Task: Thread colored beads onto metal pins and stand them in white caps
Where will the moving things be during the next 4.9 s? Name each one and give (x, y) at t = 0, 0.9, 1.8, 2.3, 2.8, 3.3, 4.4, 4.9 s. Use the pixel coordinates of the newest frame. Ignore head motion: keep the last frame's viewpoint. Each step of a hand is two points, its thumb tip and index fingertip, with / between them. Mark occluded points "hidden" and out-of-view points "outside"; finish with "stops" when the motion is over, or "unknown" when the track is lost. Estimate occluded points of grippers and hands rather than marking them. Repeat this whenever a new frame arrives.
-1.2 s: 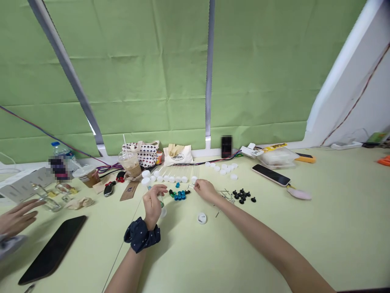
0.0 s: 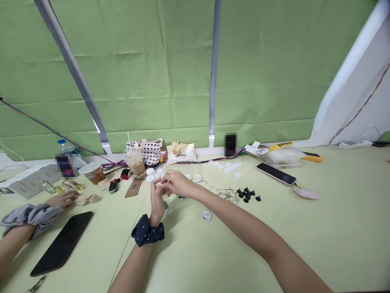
white plastic cap: (238, 175) (235, 173) (165, 190) (163, 189) (163, 188) (165, 190) (164, 190) (154, 193)
left hand: (159, 185)/(163, 182) (163, 189)/(165, 185) (165, 186)/(172, 194) (166, 189)/(170, 193) (166, 189)/(170, 192) (165, 190)/(168, 195) (165, 190)/(169, 197) (157, 191)/(159, 193)
right hand: (163, 184)/(163, 187) (233, 176)/(234, 172) (165, 194)/(162, 187) (166, 195)/(162, 188) (165, 196)/(162, 189) (167, 195)/(162, 193) (164, 198)/(161, 188) (204, 177)/(203, 177)

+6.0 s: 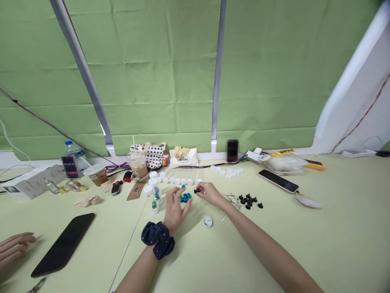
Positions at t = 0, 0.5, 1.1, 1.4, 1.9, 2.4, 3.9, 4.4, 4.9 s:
black bead: (196, 191) hidden hidden hidden (193, 207) stops
metal pin: hidden hidden hidden (220, 201) (202, 202) (202, 204) (191, 196) (194, 199) (197, 201)
left hand: (188, 201)/(184, 190) (194, 202)/(199, 203) (195, 202)/(197, 205) (197, 206)/(197, 204) (199, 210)/(199, 205) (200, 212)/(200, 206) (193, 200)/(195, 202) stops
right hand: (198, 194)/(196, 191) (211, 195)/(206, 192) (227, 202)/(225, 201) (226, 201)/(226, 200) (209, 199)/(207, 200) (209, 201)/(207, 203) (224, 200)/(221, 201) (220, 202)/(217, 203) (218, 203)/(218, 205)

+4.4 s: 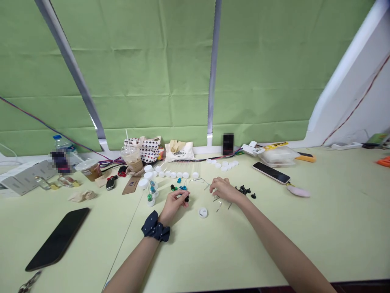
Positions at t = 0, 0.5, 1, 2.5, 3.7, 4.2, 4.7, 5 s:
black bead: (187, 199) (187, 200) (193, 209) (191, 206) (191, 206) (191, 206) (190, 205) (189, 201)
metal pin: (189, 191) (192, 194) (196, 196) (193, 194) (193, 193) (194, 193) (191, 191) (189, 188)
metal pin with white tip: hidden hidden (211, 195) (202, 211) hidden hidden hidden hidden
left hand: (188, 193)/(191, 195) (189, 194)/(190, 195) (196, 201)/(196, 206) (194, 199)/(195, 203) (194, 199)/(195, 203) (194, 199)/(194, 203) (192, 198)/(194, 202) (189, 195)/(190, 199)
right hand: (215, 194)/(212, 195) (213, 195)/(213, 197) (210, 189)/(207, 192) (208, 211)/(208, 217) (209, 212)/(208, 219) (212, 214)/(209, 219) stops

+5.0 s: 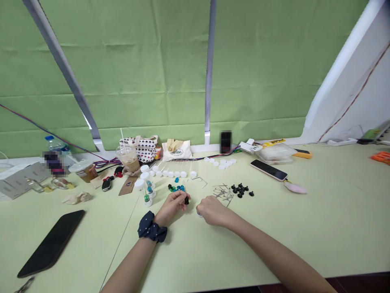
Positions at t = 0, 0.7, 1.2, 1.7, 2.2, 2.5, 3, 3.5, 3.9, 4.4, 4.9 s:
metal pin: (186, 188) (185, 185) (185, 184) (182, 184) (186, 185) (185, 185) (185, 186) (183, 186) (184, 187) (183, 193) (182, 199)
left hand: (186, 194)/(188, 199) (185, 196)/(189, 193) (185, 197)/(188, 193) (189, 200)/(187, 196) (189, 200)/(188, 195) (189, 200)/(187, 195) (189, 201)/(187, 196) (190, 201)/(185, 196) (187, 197)/(188, 194) (189, 200)/(187, 195) (191, 203)/(188, 198)
right hand: (210, 214)/(207, 218) (195, 196)/(189, 195) (195, 196)/(189, 195) (195, 196)/(189, 195) (195, 196)/(189, 195) (195, 196)/(189, 195) (194, 197)/(189, 196) (195, 197)/(194, 199) (196, 195)/(195, 197) (195, 195)/(195, 197) (193, 192)/(194, 196)

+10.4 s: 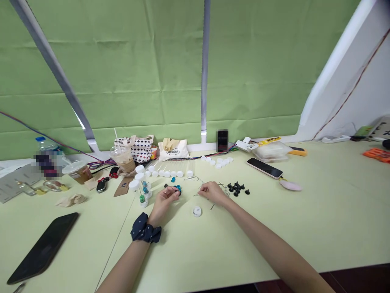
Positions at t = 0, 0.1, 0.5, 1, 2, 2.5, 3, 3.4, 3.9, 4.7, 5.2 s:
metal pin: hidden hidden hidden hidden (176, 196) (177, 195) (175, 194) (186, 195) (185, 195) (175, 196) (174, 196)
black bead: hidden hidden hidden (220, 178) (186, 196) (189, 198) stops
right hand: (199, 193)/(200, 195) (199, 191)/(200, 193) (229, 184)/(230, 180) (222, 179)/(221, 181) (187, 199)/(186, 197) (187, 202)/(188, 199) (185, 201)/(186, 196) (187, 197)/(188, 192) (186, 197)/(186, 196) (188, 192)/(189, 195) (191, 185)/(188, 200)

